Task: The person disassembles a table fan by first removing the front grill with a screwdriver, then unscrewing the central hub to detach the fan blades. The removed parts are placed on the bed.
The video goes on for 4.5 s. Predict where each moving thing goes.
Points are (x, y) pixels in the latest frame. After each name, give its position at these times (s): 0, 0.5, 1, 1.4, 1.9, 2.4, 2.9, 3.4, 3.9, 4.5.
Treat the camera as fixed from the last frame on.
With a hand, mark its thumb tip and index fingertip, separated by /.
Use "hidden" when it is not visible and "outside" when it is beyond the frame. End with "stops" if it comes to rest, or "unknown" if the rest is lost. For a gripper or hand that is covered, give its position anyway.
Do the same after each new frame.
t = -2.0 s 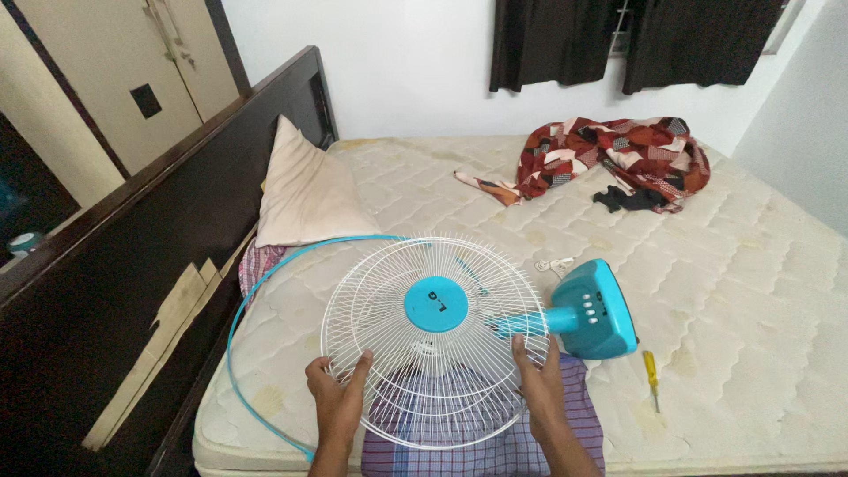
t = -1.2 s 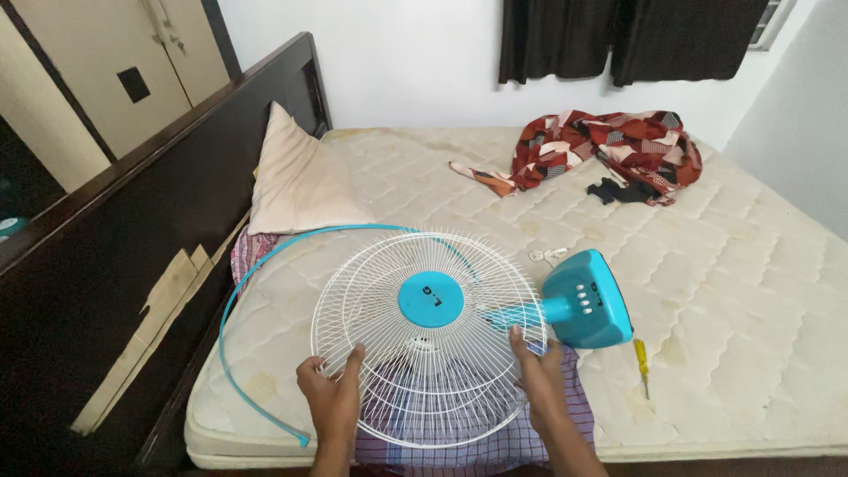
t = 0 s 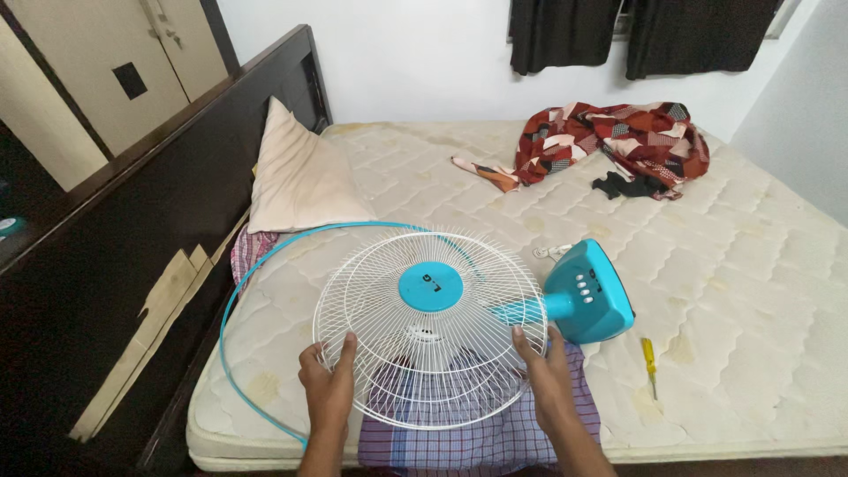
white wire front grill with teal center cap: (431, 310) (431, 294) (426, 273) (416, 261) (416, 255) (436, 240) (540, 211) (547, 222) (551, 221) (572, 181)
teal table fan body with white motor and rear grill: (519, 311) (515, 304) (504, 296) (495, 286) (492, 287) (514, 269) (617, 253) (621, 262) stops
left hand: (351, 336)/(320, 347) (363, 318)/(324, 324) (367, 291)/(329, 307) (374, 274)/(336, 294) (374, 275)/(336, 294) (387, 267)/(352, 280) (502, 245)/(462, 248) (522, 257)/(484, 259) (547, 263)/(510, 244) (576, 249)/(564, 213)
right hand: (517, 329)/(539, 323) (518, 318)/(537, 307) (527, 278)/(531, 284) (508, 302)/(521, 284) (512, 290)/(488, 282) (507, 251)/(491, 243) (622, 222)/(604, 215) (671, 268)/(649, 265) (639, 254)/(645, 244) (629, 220)/(624, 229)

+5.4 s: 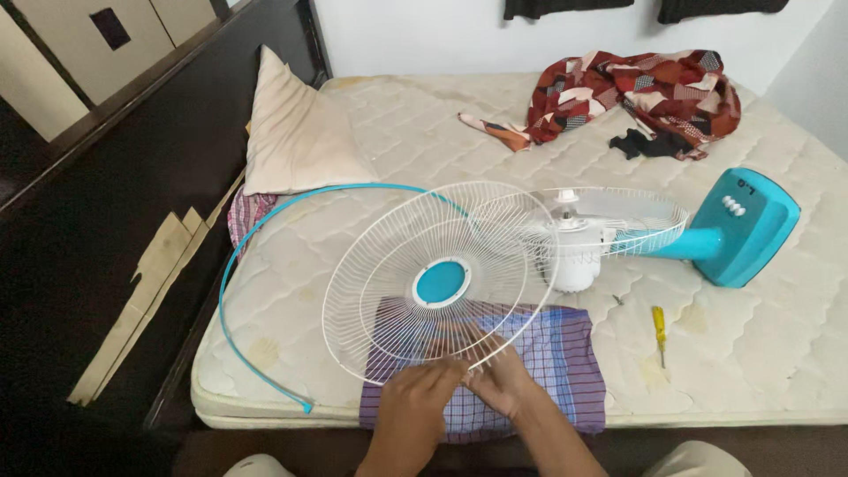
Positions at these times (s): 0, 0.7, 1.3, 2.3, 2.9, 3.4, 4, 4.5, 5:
white wire front grill with teal center cap: (441, 282) (413, 307) (428, 312) (431, 310) (421, 322) (419, 319) (423, 322) (435, 332) (436, 323)
yellow-handled screwdriver: (660, 333) (660, 333) (660, 333) (596, 295) (494, 345) (466, 335) (457, 319) (454, 319) (453, 325)
left hand: (439, 391)/(463, 360) (419, 435)/(451, 404) (502, 386)/(496, 371) (499, 326)/(497, 301) (458, 401)/(448, 396) (485, 425)/(471, 423) (425, 364)/(422, 341) (450, 375)/(444, 355) (451, 363)/(448, 345)
right hand: (473, 324)/(447, 326) (510, 359)/(515, 347) (597, 320)/(605, 315) (592, 302)/(596, 284) (489, 346)/(508, 329) (470, 340)/(478, 318) (459, 330)/(463, 307) (451, 329)/(455, 304) (452, 337)/(453, 313)

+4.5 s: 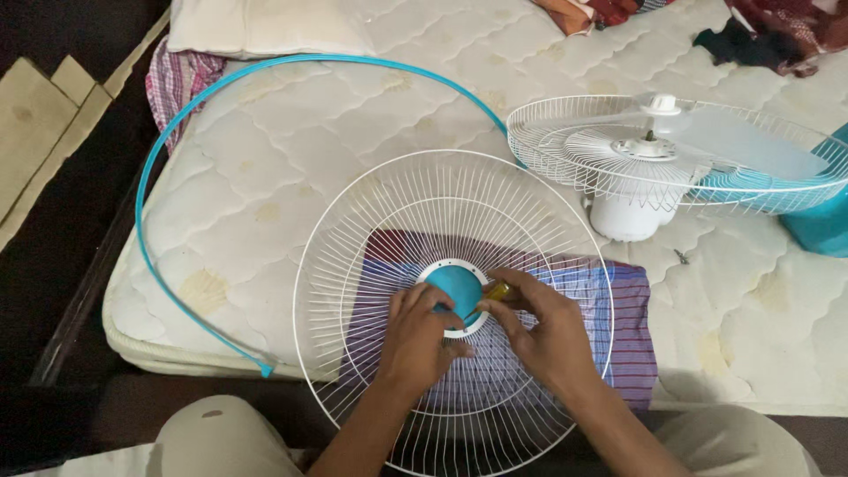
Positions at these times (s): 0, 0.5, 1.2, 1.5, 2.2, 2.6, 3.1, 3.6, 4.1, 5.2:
yellow-handled screwdriver: (492, 295) (485, 300) (491, 304) (495, 300) (480, 311) (470, 318) (473, 317) (475, 316) hidden (474, 308)
right hand: (484, 307)/(491, 271) (482, 315)/(485, 280) (486, 319)/(490, 279) (493, 314)/(498, 276) (473, 322)/(473, 292) (487, 324)/(467, 306) (470, 316)/(471, 298) (477, 319)/(468, 300) (470, 325)/(459, 297) (477, 316)/(475, 289)

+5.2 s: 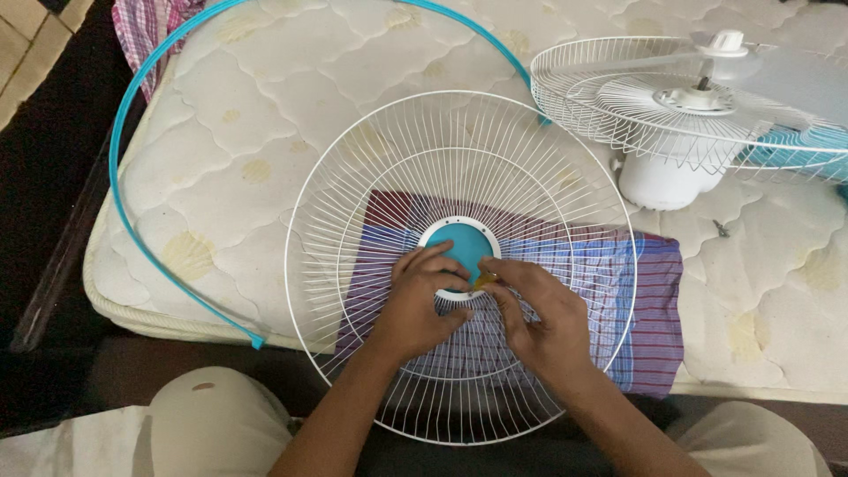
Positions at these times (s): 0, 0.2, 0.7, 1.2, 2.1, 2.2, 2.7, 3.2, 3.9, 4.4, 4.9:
left hand: (472, 322)/(473, 296) (472, 321)/(473, 294) (474, 317)/(474, 293) (473, 302)/(472, 290) (462, 304)/(471, 271) (462, 304)/(471, 273) (464, 303)/(470, 273) (465, 303)/(472, 277) (465, 301)/(472, 284) stops

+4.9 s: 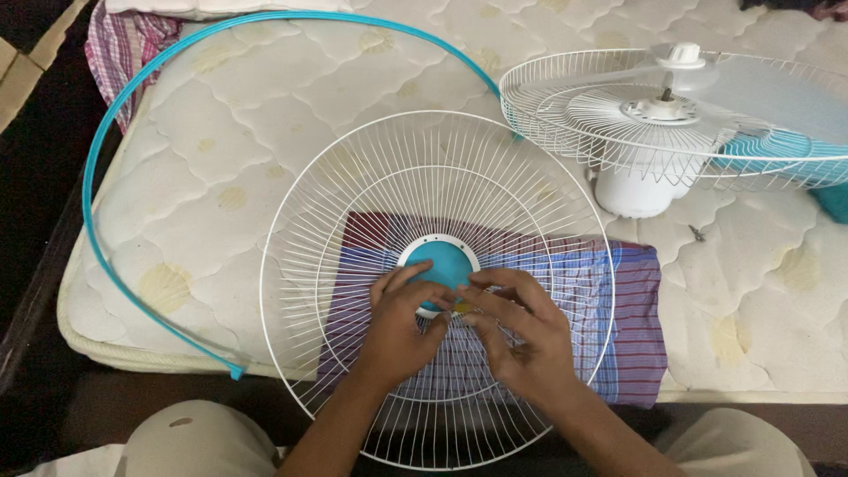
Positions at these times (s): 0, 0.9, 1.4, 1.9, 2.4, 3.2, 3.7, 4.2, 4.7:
left hand: (447, 319)/(452, 305) (446, 318)/(451, 301) (446, 321)/(452, 306) (444, 321)/(453, 305) (444, 321)/(448, 287) (444, 322)/(450, 294) stops
right hand: (465, 319)/(460, 291) (482, 308)/(473, 280) (476, 310)/(468, 285) (477, 305)/(469, 279) (477, 306)/(474, 271) (466, 316)/(466, 289) (468, 314)/(468, 290) (465, 318)/(461, 300) (464, 323)/(462, 290)

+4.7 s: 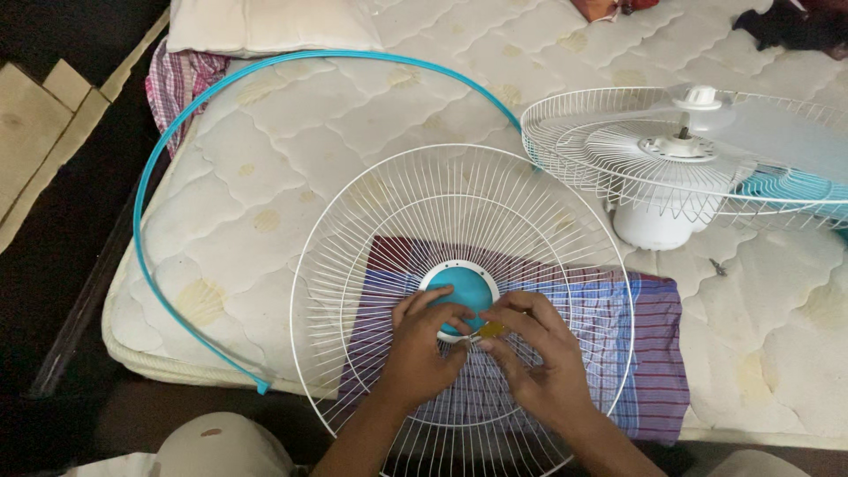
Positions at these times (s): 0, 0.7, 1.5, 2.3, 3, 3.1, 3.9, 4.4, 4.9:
yellow-handled screwdriver: (489, 330) (489, 326) (486, 328) (497, 319) (515, 312) (517, 311) (517, 312) (513, 312) (510, 313)
right hand: (484, 346)/(483, 313) (491, 339)/(486, 297) (494, 335)/(483, 303) (510, 318)/(508, 288) (533, 302)/(534, 276) (534, 299)/(537, 277) (536, 301)/(533, 283) (526, 302)/(529, 278) (521, 311)/(524, 283)

